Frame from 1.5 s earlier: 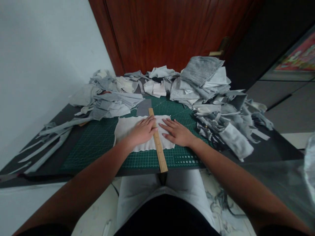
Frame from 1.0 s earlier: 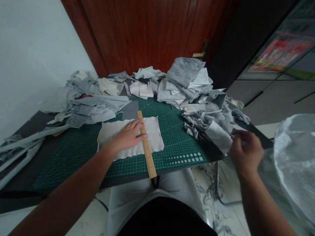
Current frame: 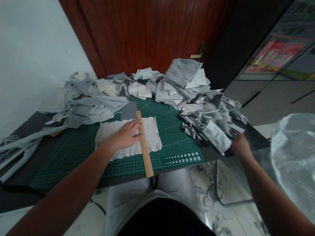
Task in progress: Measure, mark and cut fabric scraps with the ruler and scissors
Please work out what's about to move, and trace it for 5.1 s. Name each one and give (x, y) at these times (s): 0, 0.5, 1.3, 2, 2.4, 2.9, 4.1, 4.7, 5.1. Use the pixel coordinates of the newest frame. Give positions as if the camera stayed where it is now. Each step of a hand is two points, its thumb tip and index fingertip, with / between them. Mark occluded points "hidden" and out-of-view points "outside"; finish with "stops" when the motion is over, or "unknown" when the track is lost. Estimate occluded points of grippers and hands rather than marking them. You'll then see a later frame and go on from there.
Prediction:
pink tailor's chalk: hidden hidden (147, 134) (145, 135) (145, 135) (144, 132) (142, 122) (142, 115) (145, 122)
left hand: (143, 135)/(142, 126) (144, 136)/(142, 126) (145, 145)/(143, 127) stops
right hand: (225, 137)/(227, 133) (247, 134)/(250, 131) (147, 139)/(146, 137) (144, 139)/(143, 135) (145, 139)/(142, 136) (145, 135)/(142, 133) (143, 125)/(140, 123) (142, 116)/(140, 114) (143, 123)/(143, 120)

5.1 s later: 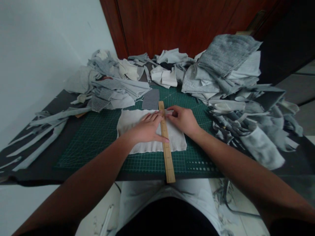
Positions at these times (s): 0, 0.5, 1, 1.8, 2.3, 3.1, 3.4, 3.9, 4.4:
wooden ruler: (166, 142) (166, 142) (165, 142) (166, 141) (166, 140) (166, 140) (158, 140) (155, 141) (154, 141)
pink tailor's chalk: (169, 113) (169, 117) (167, 119) (170, 133) (171, 144) (215, 161) (304, 170) (300, 165) (297, 160)
left hand: (169, 142)/(165, 118) (168, 142)/(164, 116) (169, 142)/(164, 116) (167, 142)/(164, 119) (167, 141)/(163, 119) (168, 141)/(164, 120) (160, 142)/(160, 120) (156, 139)/(158, 118) (158, 137)/(157, 119)
right hand: (167, 115)/(166, 111) (167, 119)/(167, 118) (168, 123)/(163, 119) (169, 137)/(166, 133) (172, 148)/(167, 144) (216, 166)/(212, 155) (292, 167)/(300, 170) (287, 152)/(286, 149) (232, 151)/(232, 144)

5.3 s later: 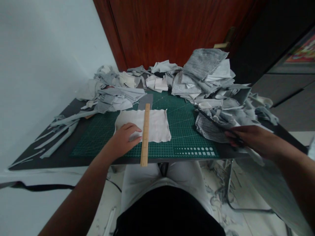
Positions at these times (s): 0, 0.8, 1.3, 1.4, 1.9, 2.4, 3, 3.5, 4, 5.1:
wooden ruler: (146, 134) (152, 132) (145, 134) stops
black scissors: (222, 128) (261, 86) (264, 85) (267, 83) (264, 70) (199, 157) (175, 175) (170, 169) (169, 166) (167, 162)
pale grey fabric scrap: (244, 136) (240, 121) (230, 111) stops
left hand: (140, 137)/(141, 134) (158, 139)/(158, 137) (153, 142)/(151, 139) (153, 143)/(152, 139) (157, 142)/(154, 142) (156, 141)/(155, 143) stops
right hand: (225, 131)/(228, 138) (265, 87)/(248, 88) (283, 79)/(251, 82) (272, 80)/(253, 81) (286, 62)/(248, 69) (202, 168)/(191, 173) (176, 187)/(169, 196) (168, 177)/(164, 188) (165, 179)/(167, 193) (163, 172)/(165, 186)

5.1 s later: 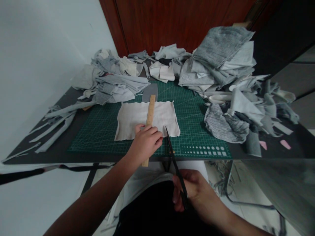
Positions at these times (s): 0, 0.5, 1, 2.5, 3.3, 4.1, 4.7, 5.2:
white fabric rectangle: (147, 120) (147, 120) (147, 120) (145, 120) (144, 120) (142, 120) (139, 120) (140, 120)
black scissors: (175, 163) (173, 156) (170, 150) (165, 135) (162, 128) (162, 120) (161, 115) (168, 111)
narrow white fabric strip: hidden hidden hidden hidden hidden (167, 109) (167, 109) (174, 104)
right hand: (171, 175)/(172, 188) (170, 167)/(172, 183) (167, 161)/(168, 173) (161, 140)/(163, 153) (158, 132)/(160, 146) (158, 121)/(161, 137) (158, 119)/(161, 129) (163, 116)/(165, 124)

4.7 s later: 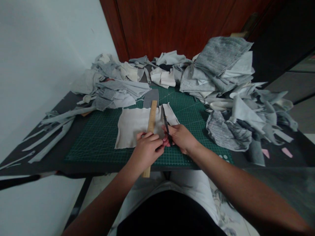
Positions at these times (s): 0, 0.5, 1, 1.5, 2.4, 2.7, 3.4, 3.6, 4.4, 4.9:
wooden ruler: (150, 137) (150, 137) (148, 136) (128, 124) (91, 138) stops
white fabric rectangle: (141, 127) (142, 127) (141, 128) (143, 131) (169, 146) (174, 140) (170, 132) (169, 132) (168, 135) (158, 125)
black scissors: (166, 125) (170, 120) (205, 120) (203, 123) stops
narrow white fabric strip: (171, 115) (177, 113) hidden hidden hidden hidden hidden hidden hidden hidden
left hand: (162, 145)/(162, 148) (161, 146)/(163, 148) (150, 135)/(151, 127) (127, 132)/(129, 122) (144, 174)/(153, 160) (144, 154)/(147, 156) (152, 125)/(151, 126) (151, 123)/(150, 123) (145, 124)/(138, 121) (150, 123)/(151, 117)
right hand: (160, 126)/(164, 137) (166, 123)/(168, 131) (211, 133)/(214, 130) (159, 157)/(151, 147) (198, 175)/(190, 170) (196, 150)/(193, 149) (193, 132)/(193, 134) (193, 132)/(194, 132) (190, 132)/(192, 129) (167, 120)/(166, 112)

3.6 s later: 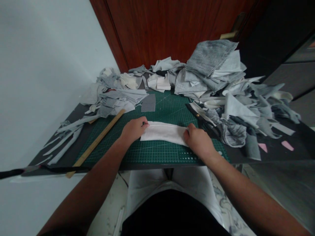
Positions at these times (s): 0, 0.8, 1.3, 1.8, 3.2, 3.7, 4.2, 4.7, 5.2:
white fabric rectangle: (165, 132) (160, 134) (149, 126) (162, 127) (211, 46) (210, 46) (178, 1) hidden hidden
heathered grey fabric piece: hidden hidden hidden hidden (108, 80) (104, 80) (91, 53) (137, 61) (162, 62)
left hand: (148, 125)/(148, 126) (139, 126)/(134, 124) (144, 125)/(144, 120) (156, 130)/(150, 113) (112, 88)/(107, 81) (102, 79)/(102, 80) (94, 42)/(101, 44) (137, 79)/(134, 52) (163, 73)/(164, 51)
right hand: (187, 131)/(189, 131) (182, 131)/(184, 128) (159, 122)/(158, 114) (167, 125)/(173, 117) (206, 55)/(203, 52) (205, 50)/(210, 44) (126, 59)/(119, 40) outside unknown

